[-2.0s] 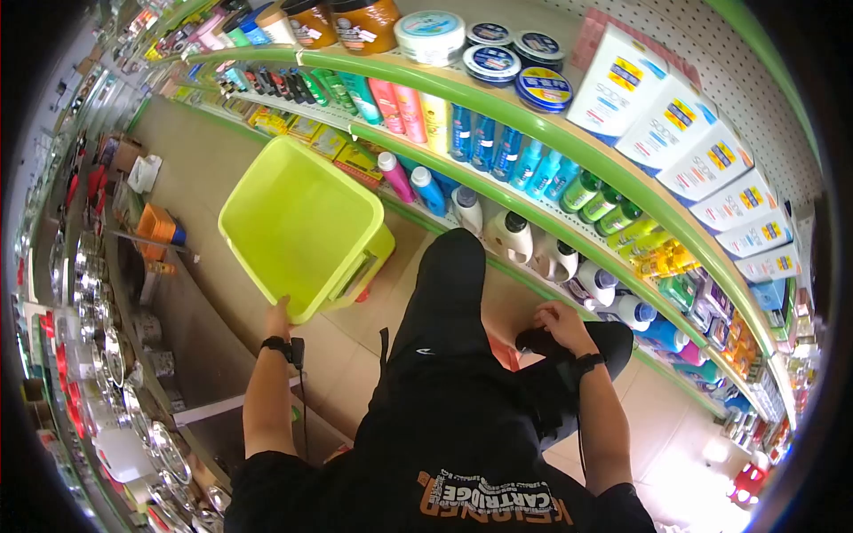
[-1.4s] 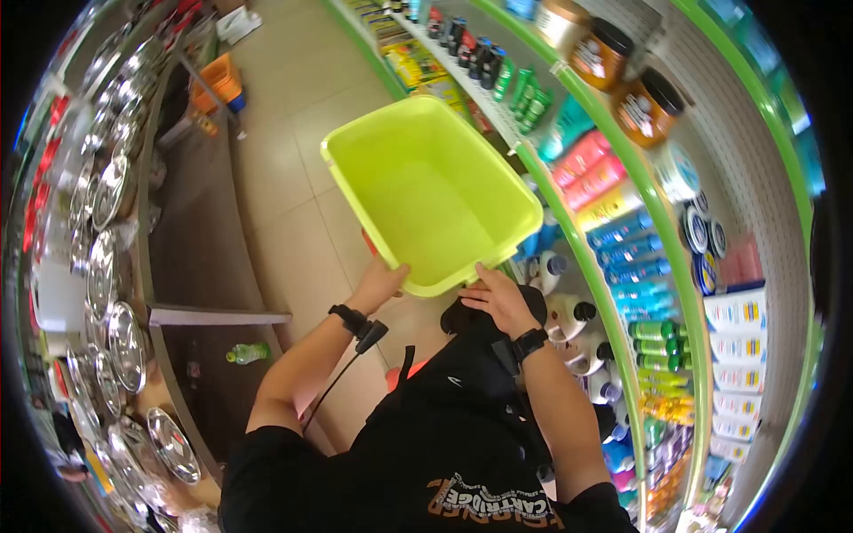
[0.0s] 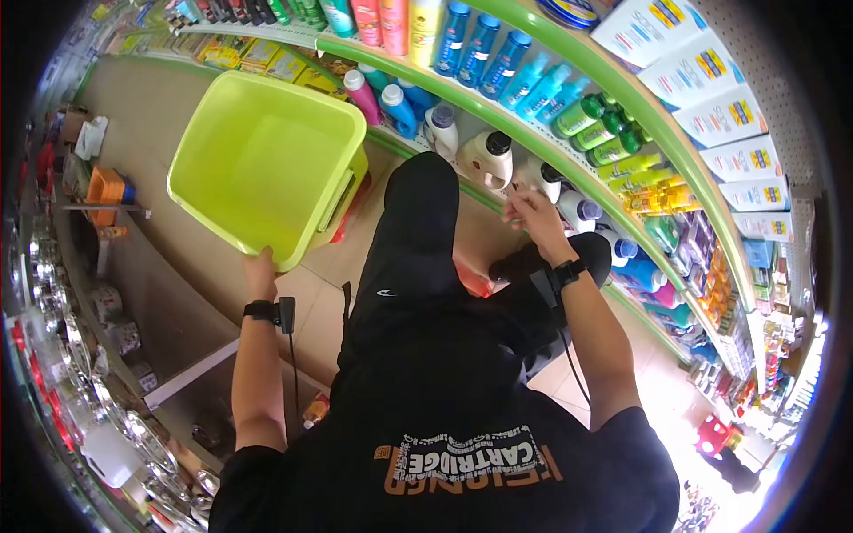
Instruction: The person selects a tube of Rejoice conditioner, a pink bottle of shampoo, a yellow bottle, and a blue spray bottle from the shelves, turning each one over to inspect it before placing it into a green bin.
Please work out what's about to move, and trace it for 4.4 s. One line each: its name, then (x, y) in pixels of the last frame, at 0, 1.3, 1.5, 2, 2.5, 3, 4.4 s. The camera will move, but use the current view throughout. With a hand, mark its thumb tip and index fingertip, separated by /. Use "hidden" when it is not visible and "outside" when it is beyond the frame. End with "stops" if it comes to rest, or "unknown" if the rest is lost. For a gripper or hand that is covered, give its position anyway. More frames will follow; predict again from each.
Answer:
lime green plastic bin: (269, 169) (207, 210) (182, 228) (225, 224) (206, 222) (289, 162) (306, 140)
left hand: (269, 247)/(263, 239) (188, 283)/(195, 277) (169, 295)/(169, 287) (199, 291)/(196, 281) (192, 298)/(198, 288) (271, 232)/(277, 231) (299, 213)/(299, 219)
right hand: (515, 198)/(507, 200) (386, 202)/(382, 204) (384, 200)/(380, 202) (389, 199)/(384, 202) (396, 200)/(391, 203) (525, 205)/(517, 203) (538, 237)/(532, 239)

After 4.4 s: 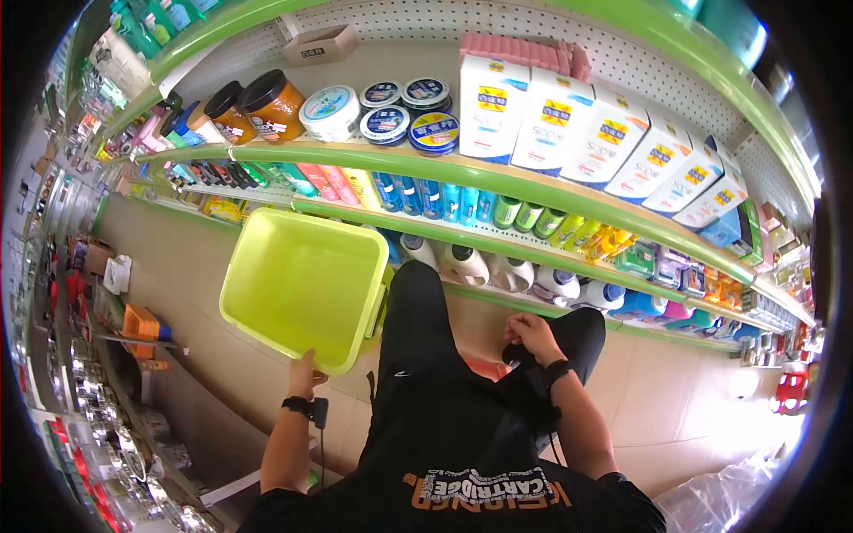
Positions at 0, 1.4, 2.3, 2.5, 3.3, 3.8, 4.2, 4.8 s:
teal Rejoice conditioner tube: (293, 179) (293, 179) (293, 179) (293, 179) (293, 179) (293, 179) (295, 176) (263, 201)
left hand: (312, 349)/(314, 353) (361, 449)/(358, 430) (430, 363)/(425, 360) (444, 357)/(442, 352) (391, 324)/(393, 325) (327, 235)/(323, 222) (293, 175)/(274, 164) (277, 207)/(270, 205)
right hand: (511, 321)/(508, 324) (529, 449)/(527, 436) (494, 372)/(493, 373) (495, 398)/(496, 409) (481, 338)/(481, 340) stops

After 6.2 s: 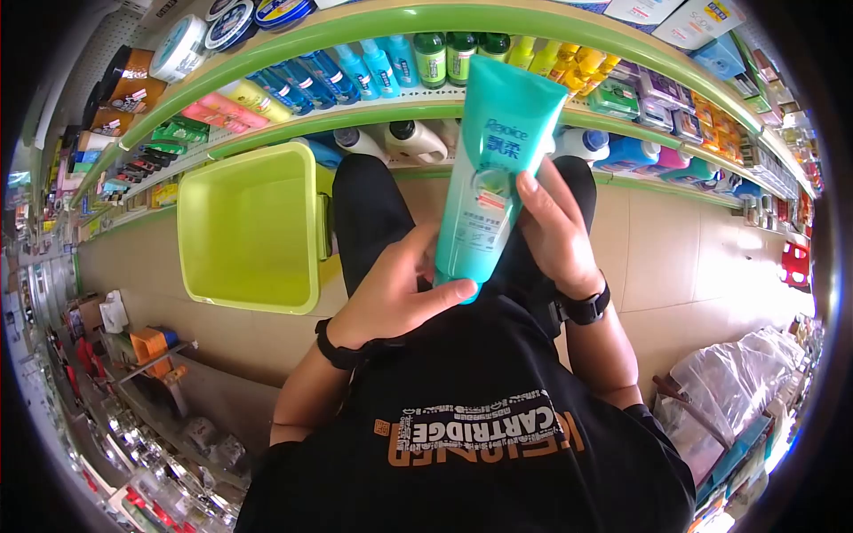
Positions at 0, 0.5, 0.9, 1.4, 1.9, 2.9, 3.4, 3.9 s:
teal Rejoice conditioner tube: (496, 173) (486, 179) (487, 178) (510, 229) (461, 200) (461, 204) (459, 206) (455, 203)
left hand: (475, 289)/(465, 238) (471, 304)/(458, 248) (472, 305)/(456, 251) (418, 325)/(488, 301) (459, 314)/(456, 242) (458, 311)/(457, 248) (457, 308)/(455, 248) (452, 303)/(449, 246)
right hand: (526, 169)/(496, 144) (513, 209)/(479, 152) (514, 214)/(475, 153) (558, 236)/(469, 176) (490, 243)/(468, 181) (483, 249)/(465, 194) (480, 250)/(460, 195) (473, 246)/(454, 192)

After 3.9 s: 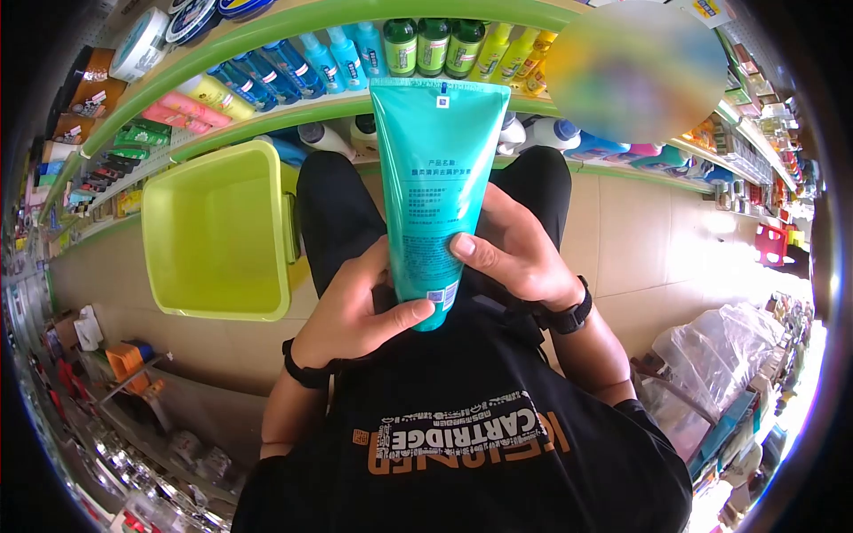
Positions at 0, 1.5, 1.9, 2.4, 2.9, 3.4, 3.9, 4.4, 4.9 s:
teal Rejoice conditioner tube: (435, 200) (171, 236) (204, 234) (222, 237) stops
teal Rejoice conditioner tube: hidden hidden hidden hidden hidden hidden hidden (152, 138) (223, 238)
left hand: (435, 306)/(428, 244) (163, 248)/(165, 241) (196, 235)/(192, 242) (214, 245)/(215, 249) (179, 230)/(157, 223) (145, 126)/(135, 115) (143, 111)/(141, 114) (139, 138)/(139, 140) (189, 243)/(194, 227)
right hand: (457, 245)/(433, 187) (395, 208)/(388, 199) (436, 209)/(436, 211) (434, 210)/(436, 212) (439, 210)/(439, 212) (445, 206)/(445, 212) (438, 204)/(439, 211) (435, 206)/(436, 209) (409, 202)/(406, 201)

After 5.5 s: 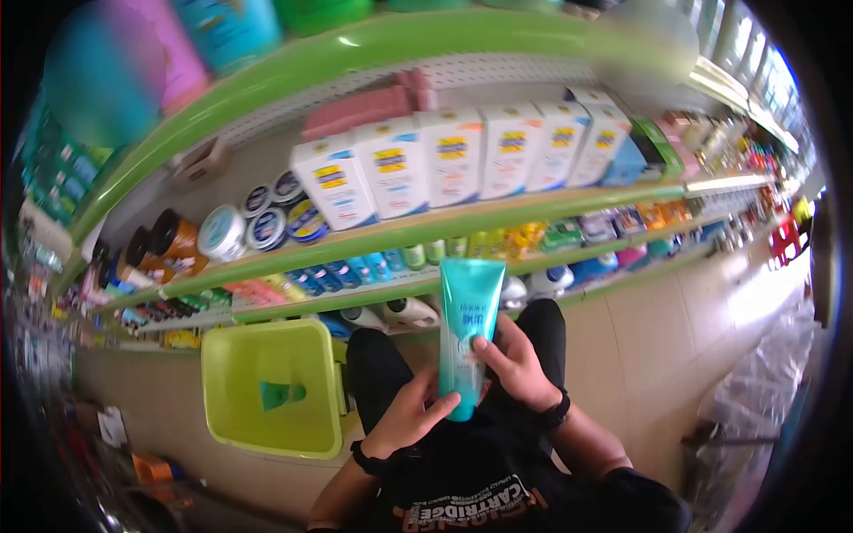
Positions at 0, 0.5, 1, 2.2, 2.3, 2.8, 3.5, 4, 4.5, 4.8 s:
teal Rejoice conditioner tube: (468, 336) (476, 344) (475, 349) (469, 346) (468, 347) (471, 369) (441, 360) (443, 363) stops
left hand: (454, 394)/(449, 366) (457, 426)/(463, 391) (460, 428)/(463, 393) (456, 421)/(462, 390) (456, 421)/(462, 390) (429, 412)/(477, 403) (437, 417)/(451, 394) (439, 418)/(452, 395) unknown
right hand: (477, 340)/(471, 323) (512, 358)/(473, 311) (508, 363)/(467, 315) (493, 357)/(464, 317) (493, 357)/(464, 319) (488, 375)/(451, 334) (465, 379)/(447, 347) stops

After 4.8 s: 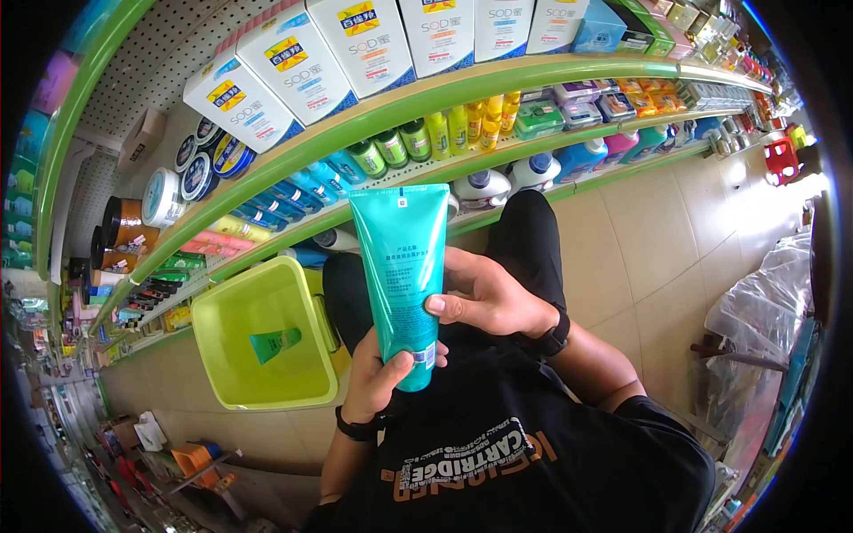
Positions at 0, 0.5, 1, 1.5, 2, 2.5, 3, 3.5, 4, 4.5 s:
teal Rejoice conditioner tube: (404, 284) (407, 283) (404, 281) (401, 278) (402, 278) (405, 280) (393, 266) (376, 324) (212, 344) (245, 355)
right hand: (430, 305)/(406, 263) (429, 318)/(409, 262) (425, 316)/(408, 260) (421, 313)/(405, 259) (422, 313)/(406, 258) (423, 315)/(407, 260) (407, 304)/(407, 261) (380, 340)/(376, 323) (420, 253)/(416, 252) (446, 267)/(448, 269)

